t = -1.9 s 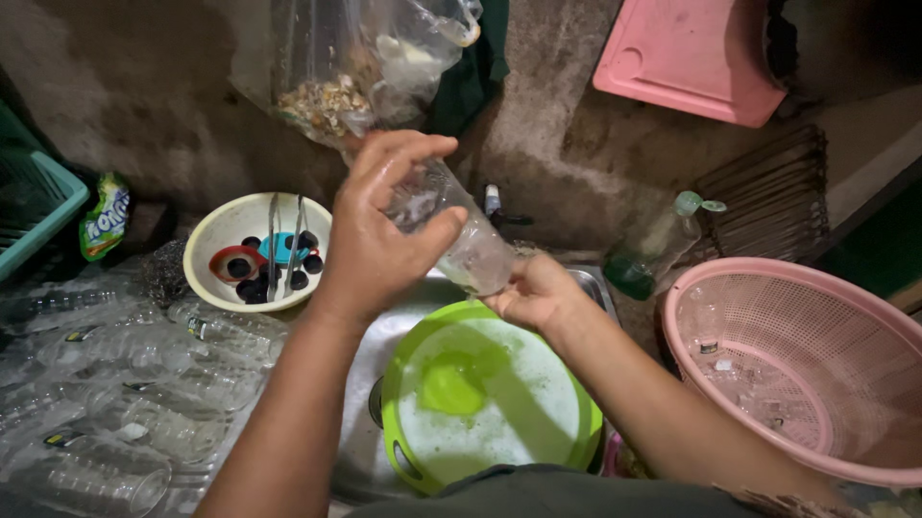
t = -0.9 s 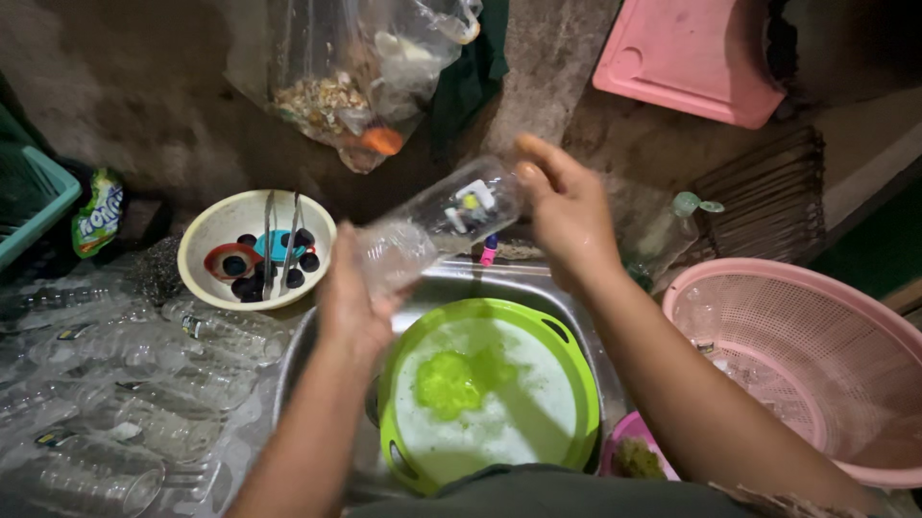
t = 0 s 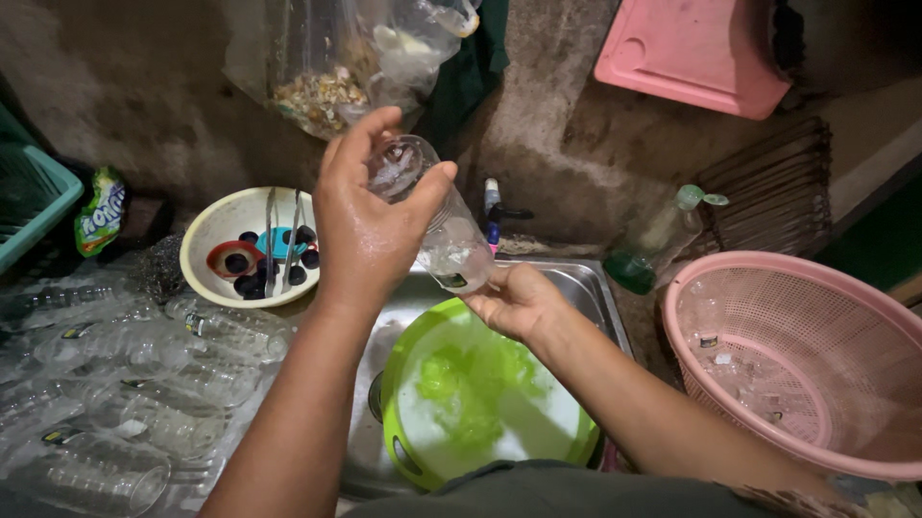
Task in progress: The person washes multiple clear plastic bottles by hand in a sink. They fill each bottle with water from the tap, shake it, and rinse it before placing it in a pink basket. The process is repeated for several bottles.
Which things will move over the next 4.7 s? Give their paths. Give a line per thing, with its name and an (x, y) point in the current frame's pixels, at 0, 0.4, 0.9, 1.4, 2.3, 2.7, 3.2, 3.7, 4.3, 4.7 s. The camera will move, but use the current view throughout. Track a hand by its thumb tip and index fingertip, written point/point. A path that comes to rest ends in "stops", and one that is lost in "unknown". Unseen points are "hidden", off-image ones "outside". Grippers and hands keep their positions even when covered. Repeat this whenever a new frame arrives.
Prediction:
clear plastic bottle: (435, 219) (435, 222) (470, 320) (473, 311) (479, 319) (479, 320) (478, 310) (483, 274) (461, 218) (468, 229)
left hand: (445, 169)/(394, 114) (450, 180)/(402, 128) (490, 348)/(477, 316) (491, 334)/(458, 289) (499, 329)/(466, 285) (499, 333)/(464, 286) (497, 333)/(470, 280) (459, 258)/(454, 250) (441, 154)/(401, 122) (427, 168)/(401, 147)
right hand: (479, 263)/(464, 258) (487, 271)/(473, 265) (505, 257)/(498, 251) (518, 222)/(517, 208) (523, 231)/(517, 219) (525, 234)/(517, 219) (519, 207)/(528, 196) (497, 197)/(502, 177) (524, 247)/(499, 236) (532, 244)/(516, 240)

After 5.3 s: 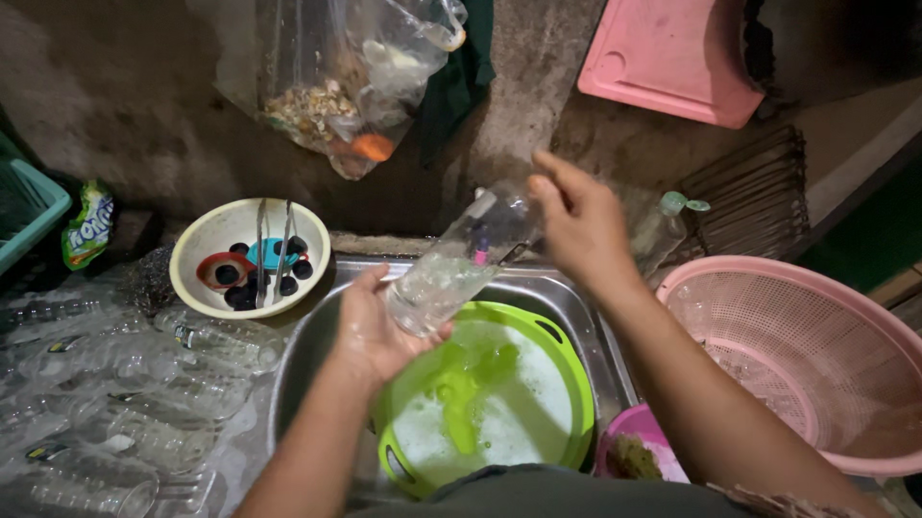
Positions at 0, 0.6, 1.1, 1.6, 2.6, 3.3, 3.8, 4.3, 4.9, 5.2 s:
clear plastic bottle: (461, 259) (460, 237) (439, 246) (450, 247) (437, 265) (440, 241) (457, 245) (460, 242) (441, 335) (453, 339)
left hand: (387, 265)/(428, 272) (459, 214)/(427, 154) (364, 254)/(398, 256) (374, 237)/(386, 236) (378, 278)/(429, 293) (423, 205)/(380, 184) (495, 215)/(424, 151) (500, 214)/(431, 147) (470, 279)/(425, 261) (491, 295)/(456, 277)
right hand: (535, 182)/(536, 153) (505, 282)/(486, 282) (500, 189)/(508, 173) (537, 199)/(529, 209) (478, 198)/(484, 188) (521, 261)/(504, 277) (479, 306)/(457, 309) (475, 303)/(456, 308) (505, 284)/(502, 284) (511, 232)/(519, 208)

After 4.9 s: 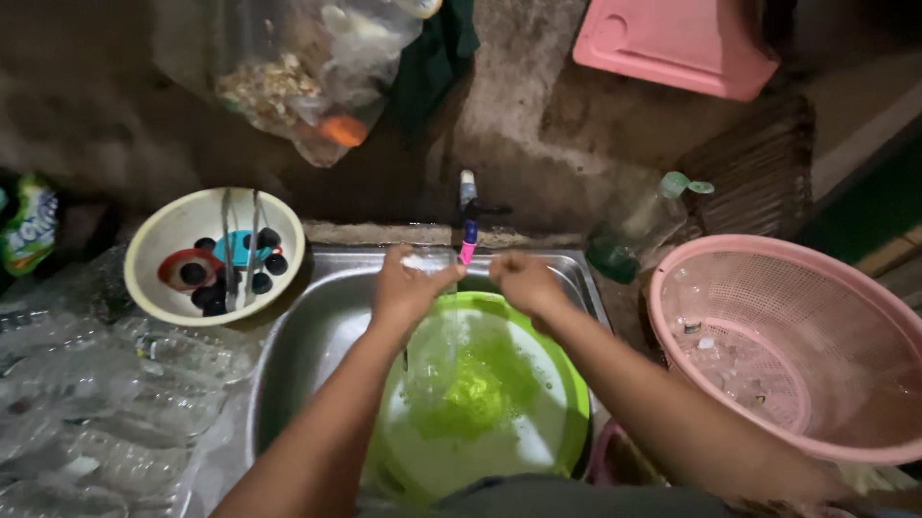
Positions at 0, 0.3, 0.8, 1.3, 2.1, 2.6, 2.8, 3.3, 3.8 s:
clear plastic bottle: (431, 334) (444, 334) (455, 324) (451, 309) (496, 261) (562, 281) (601, 289) (871, 289) outside
black tap handle: (493, 210) (501, 208) (496, 216) (499, 214) (507, 210) (513, 207) (513, 207) (513, 207) hidden
left hand: (461, 273)/(411, 253) (483, 287)/(445, 266) (491, 288)/(468, 269) (490, 286)/(460, 243) (516, 327)/(469, 252) (543, 360)/(510, 281) (583, 354)/(549, 274) (856, 345)/(830, 253) outside/(911, 316)
right hand: (498, 274)/(495, 274) (504, 217)/(511, 190) (502, 222)/(502, 220) (509, 210)/(512, 198) (483, 270)/(504, 186) (560, 299)/(592, 208) (603, 306)/(638, 216) (861, 312)/(911, 230) outside

